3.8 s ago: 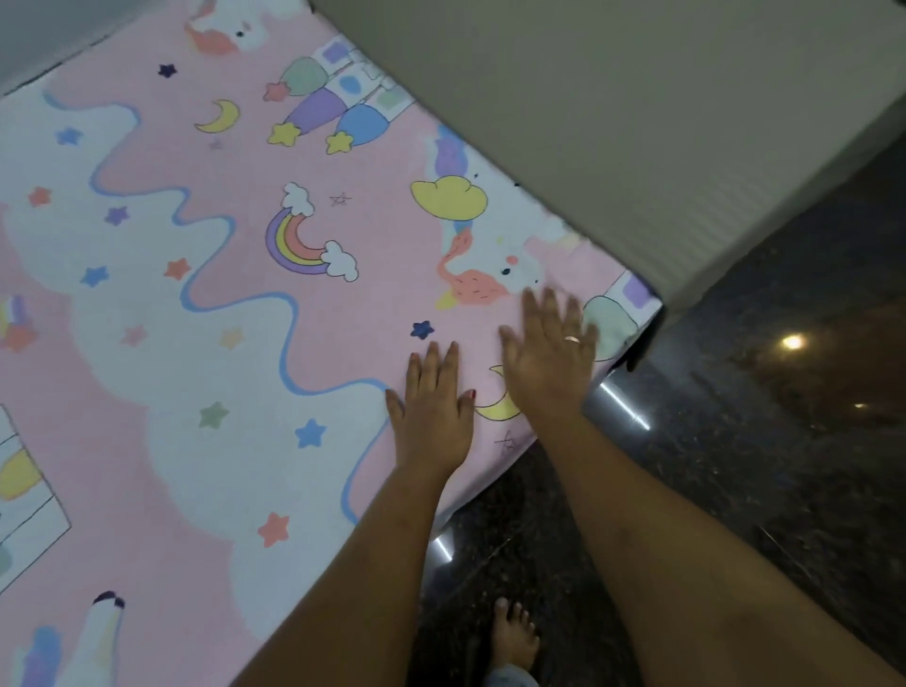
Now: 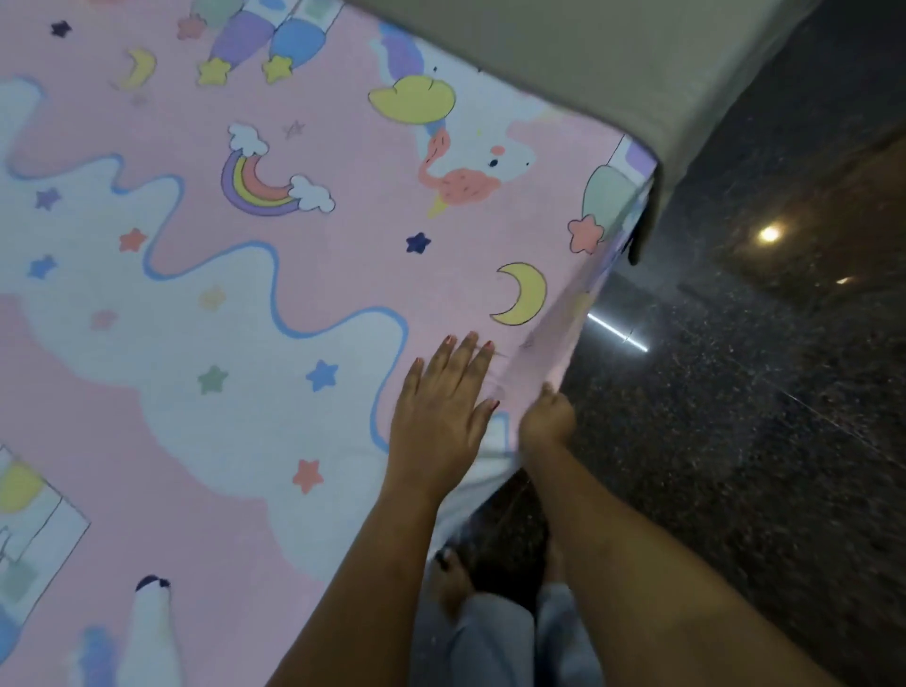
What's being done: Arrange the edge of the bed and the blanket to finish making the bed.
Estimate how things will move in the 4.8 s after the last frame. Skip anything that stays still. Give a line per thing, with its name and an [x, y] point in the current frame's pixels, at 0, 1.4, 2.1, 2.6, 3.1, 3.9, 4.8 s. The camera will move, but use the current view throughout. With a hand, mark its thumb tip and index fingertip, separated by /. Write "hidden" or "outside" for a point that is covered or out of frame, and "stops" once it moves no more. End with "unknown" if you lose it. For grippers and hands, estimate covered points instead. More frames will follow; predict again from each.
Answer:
pink unicorn-print bedsheet: [234, 333] [197, 444] [203, 458] [197, 482] [191, 507] [155, 616] [157, 402]
left hand: [488, 391]/[482, 348] outside/[271, 645] outside outside outside outside outside
right hand: [544, 385]/[533, 398] [371, 627]/[375, 614] outside/[305, 679] unknown

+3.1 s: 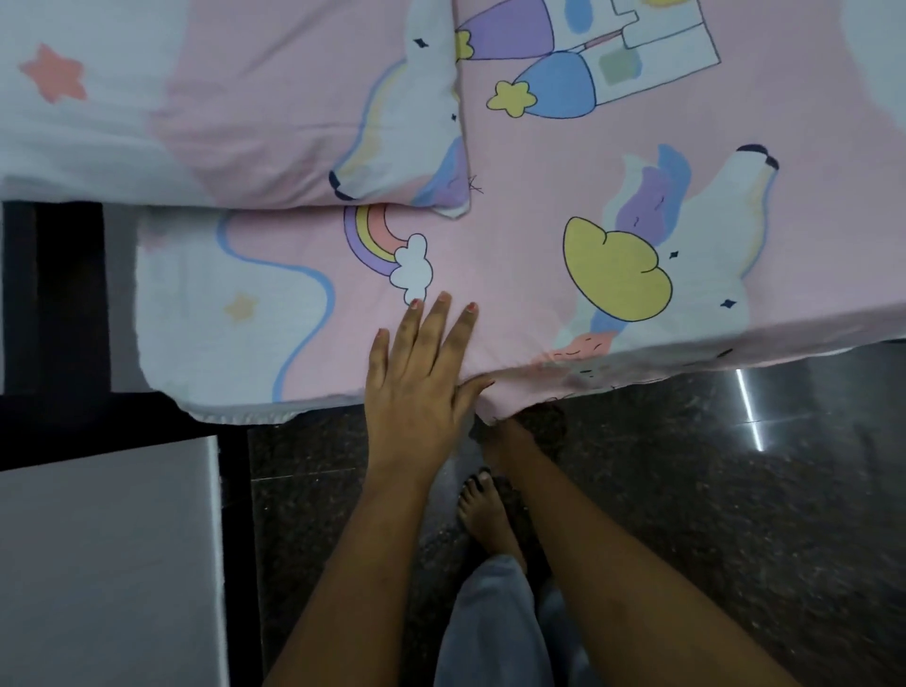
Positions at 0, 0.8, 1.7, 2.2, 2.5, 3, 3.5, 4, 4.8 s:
pink unicorn-print bedsheet: [580, 170] [552, 215] [740, 18] stops
left hand: [487, 371]/[463, 310] [222, 405]/[230, 391] [340, 359]/[307, 306] [593, 264]/[553, 231] [885, 214]/[828, 184] outside outside outside outside
right hand: [472, 442]/[474, 439] [254, 368]/[269, 307] [510, 437]/[473, 390] outside outside outside outside outside outside

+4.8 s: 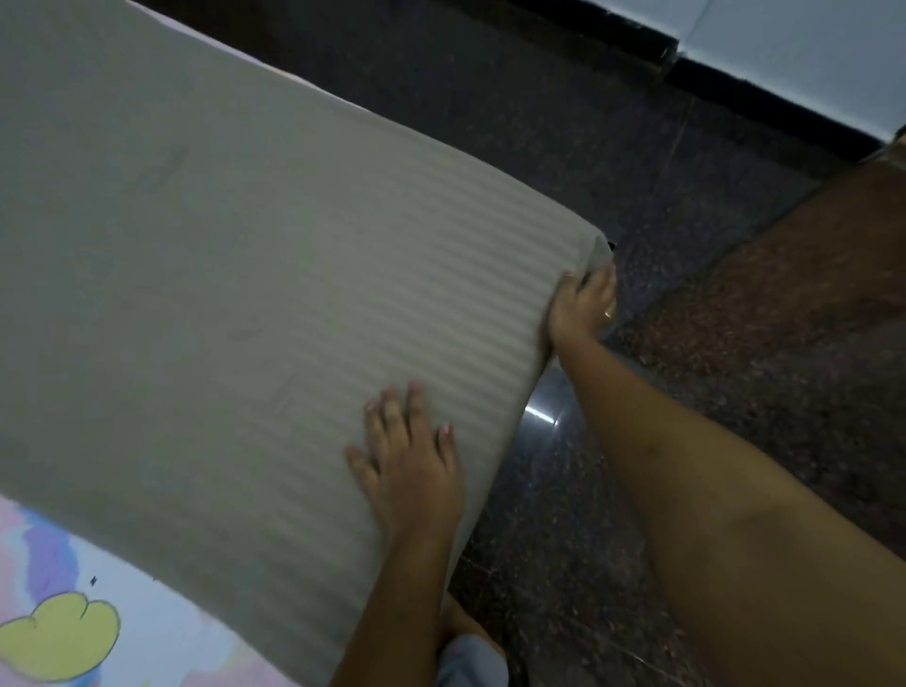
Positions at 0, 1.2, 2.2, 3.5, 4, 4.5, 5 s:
beige striped blanket: [241, 312] [322, 299] [257, 298] stops
left hand: [447, 429]/[415, 398] [596, 300]/[596, 243] [397, 342]/[368, 322] [244, 530]/[196, 528] [139, 461]/[93, 453] [226, 353]/[190, 341] [186, 315]/[139, 323]
right hand: [574, 271]/[609, 256] [666, 329]/[661, 319] [405, 334]/[388, 313] [443, 186]/[469, 153] [104, 435]/[68, 410] [400, 128]/[414, 104] [128, 314]/[93, 299]

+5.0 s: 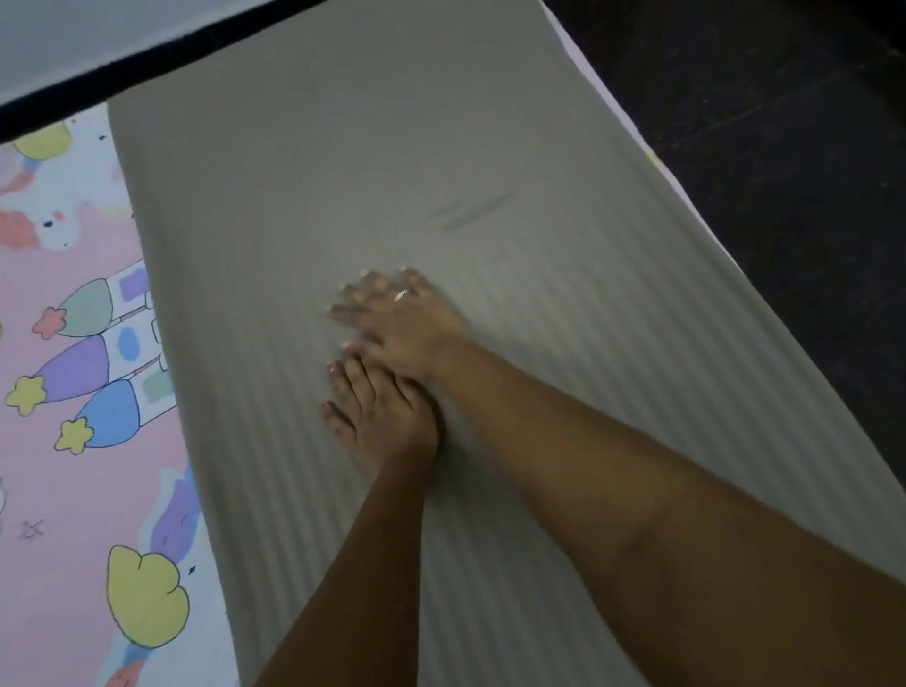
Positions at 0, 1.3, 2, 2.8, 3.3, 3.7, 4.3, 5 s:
left hand: [396, 373]/[356, 348] outside unknown
right hand: [353, 341]/[336, 304] outside unknown

